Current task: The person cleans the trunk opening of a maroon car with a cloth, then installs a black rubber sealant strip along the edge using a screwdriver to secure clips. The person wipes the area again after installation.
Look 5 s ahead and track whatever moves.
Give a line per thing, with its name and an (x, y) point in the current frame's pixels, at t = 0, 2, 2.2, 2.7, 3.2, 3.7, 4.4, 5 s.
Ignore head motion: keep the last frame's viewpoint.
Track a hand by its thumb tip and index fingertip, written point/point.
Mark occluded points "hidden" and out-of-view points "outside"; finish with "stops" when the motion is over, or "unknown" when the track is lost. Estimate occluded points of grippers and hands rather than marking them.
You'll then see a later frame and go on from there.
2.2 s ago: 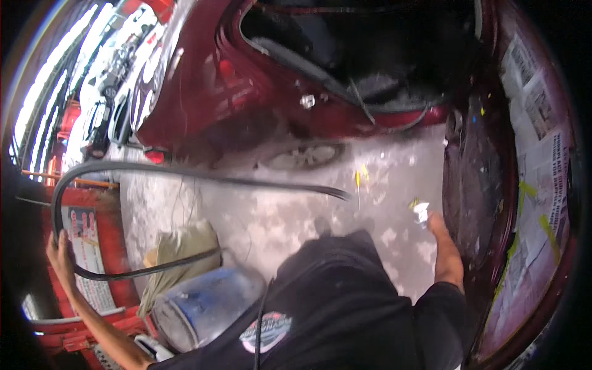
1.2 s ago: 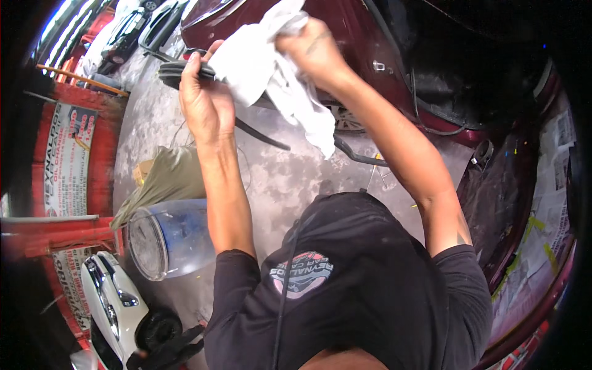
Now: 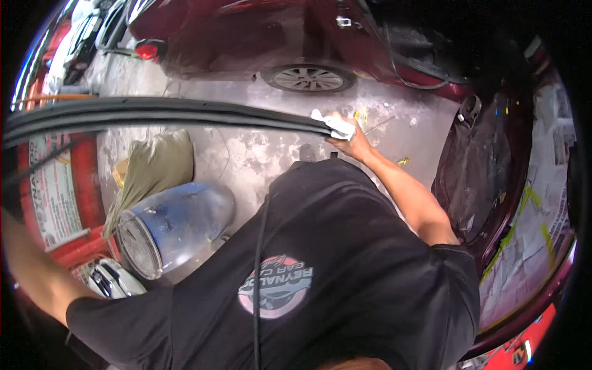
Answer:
long black rubber seal strip: (139, 111) (84, 118) (141, 94) outside (331, 10) outside (451, 2) outside
white cloth: (335, 126) (260, 51) (396, 10) hidden (501, 150) (501, 158) (485, 155) (531, 141)
right hand: (323, 138)/(324, 123) (142, 23)/(139, 10) outside unknown

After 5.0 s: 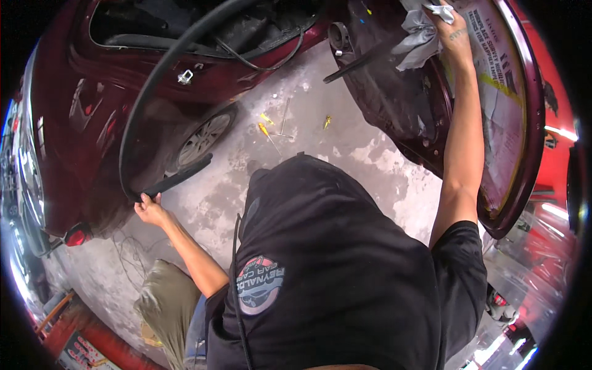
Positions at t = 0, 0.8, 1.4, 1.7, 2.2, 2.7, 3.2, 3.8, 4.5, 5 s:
long black rubber seal strip: (199, 28) (286, 23) (328, 7) (365, 4) (311, 45) (321, 10) (233, 33) (292, 96) outside (352, 99)
white cloth: (421, 35) (432, 38) (508, 97) (515, 149) (305, 147) (325, 74) (312, 56) (318, 57) (296, 79) (375, 122)
left hand: (142, 194)/(139, 197) (169, 179)/(164, 178) (223, 143)/(220, 140) (256, 90)/(264, 99) (294, 16)/(331, 38) (269, 9)/(312, 43) (206, 61)/(227, 77) (300, 50)/(310, 66) unknown
right hand: (429, 3)/outside (429, 9)/outside (508, 70)/(504, 61) (515, 106)/(516, 72) (309, 152)/(324, 114) (321, 70)/(339, 52) (302, 53)/(308, 51) (304, 91)/(321, 62) (286, 88)/(291, 73) (351, 128)/(385, 97)

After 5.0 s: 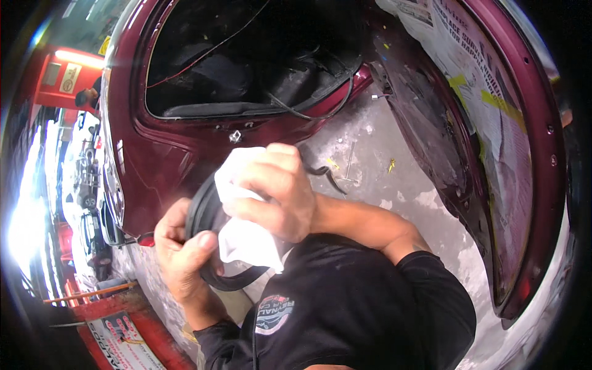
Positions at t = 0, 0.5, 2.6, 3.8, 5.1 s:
long black rubber seal strip: (202, 208) (223, 180) (128, 146) (326, 206) (313, 155)
white cloth: (245, 213) (276, 173) (382, 199) (338, 154) (372, 259)
left hand: (205, 231)/(207, 215) (212, 221)/(212, 217) (43, 252)/(45, 238) (312, 128)/(342, 137) (123, 54)/(138, 61)
right hand: (237, 215)/(227, 201) (270, 160)/(273, 149) (383, 195)/(389, 185) (340, 155)/(339, 136) (375, 258)/(378, 248)

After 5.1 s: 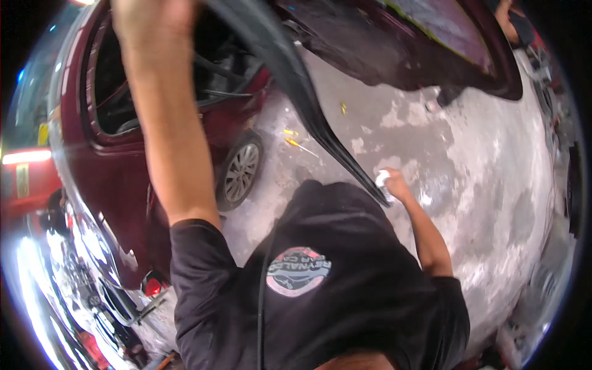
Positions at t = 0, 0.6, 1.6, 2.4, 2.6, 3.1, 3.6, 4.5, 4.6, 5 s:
long black rubber seal strip: (282, 65) (294, 8) (292, 22) (244, 66) (230, 61) (169, 53) hidden hidden hidden hidden
white cloth: (383, 183) (346, 77) hidden (310, 92) (285, 96) (247, 78) (247, 81) (230, 71) (237, 67) (247, 65)
left hand: outside outside/(308, 10) (286, 129)/(293, 128) (276, 75)/(275, 73) (251, 62)/(252, 61) (156, 49)/(156, 48) (134, 92)/(136, 92) (159, 87)/(157, 84) (147, 90)/(145, 89) (148, 106)/(147, 97)
right hand: (385, 179)/(382, 170) (345, 74)/(350, 48) unknown

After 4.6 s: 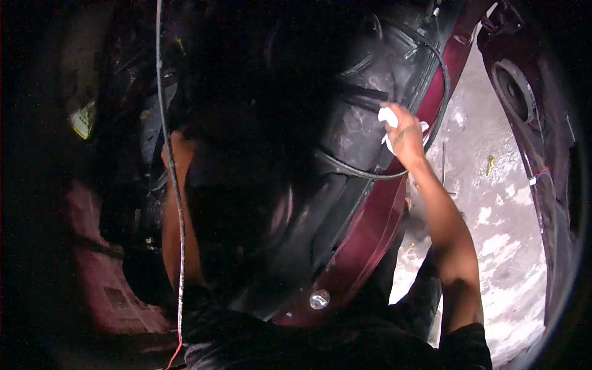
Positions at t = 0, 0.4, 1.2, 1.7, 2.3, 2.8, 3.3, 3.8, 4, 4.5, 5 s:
white cloth: (390, 122) (406, 112) (364, 151) (380, 69) (399, 72) (393, 80) (391, 79) (365, 70) (363, 68) (358, 69) (365, 69)
left hand: (193, 136)/(187, 130) (205, 165)/(198, 148) (272, 138)/(269, 116) (272, 136)/(270, 117) (269, 128)/(277, 117) (236, 53)/(237, 45) (263, 37)/(264, 29) (269, 46)/(271, 36) (265, 55)/(266, 42) (219, 51)/(222, 35) (135, 64)/(124, 64)
right hand: (390, 123)/(384, 103) (399, 97)/(395, 85) (358, 141)/(342, 123) (365, 40)/(359, 29) (361, 72)/(346, 58) (357, 91)/(357, 78) (349, 87)/(358, 78) (357, 71)/(365, 66) stops

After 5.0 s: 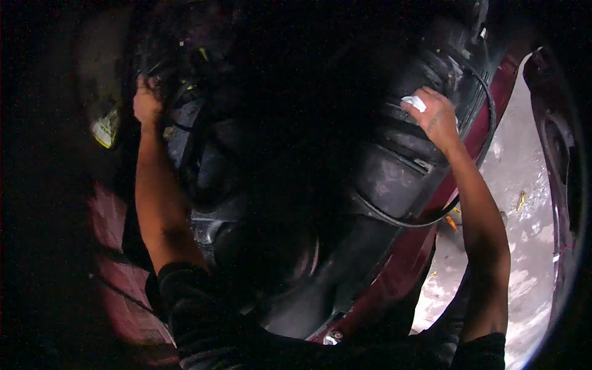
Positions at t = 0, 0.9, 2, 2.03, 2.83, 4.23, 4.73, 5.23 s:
white cloth: (414, 104) (429, 106) (410, 107) (406, 109) (482, 118) (480, 223) (513, 162) (471, 133)
thin black rubber seal strip: (449, 206) (449, 206) (449, 206) (449, 206) (449, 206) (486, 220) (548, 83) (483, 99)
black metal channel rail: (400, 158) (400, 158) (400, 158) (400, 158) (400, 158) (412, 137) (384, 144) (419, 181)
left hand: (156, 78)/(145, 75) (204, 113)/(189, 109) (272, 25)/(264, 13) (273, 23)/(264, 11) (265, 43)/(259, 32) (357, 132)/(349, 106) (347, 142)/(341, 125) (408, 182)/(414, 163)
right hand: (405, 104)/(416, 101) (418, 107)/(422, 98) (403, 112)/(413, 102) (404, 109)/(414, 100) (476, 84)/(477, 82) (478, 216)/(479, 204) (523, 117)/(519, 112) (475, 133)/(471, 106)

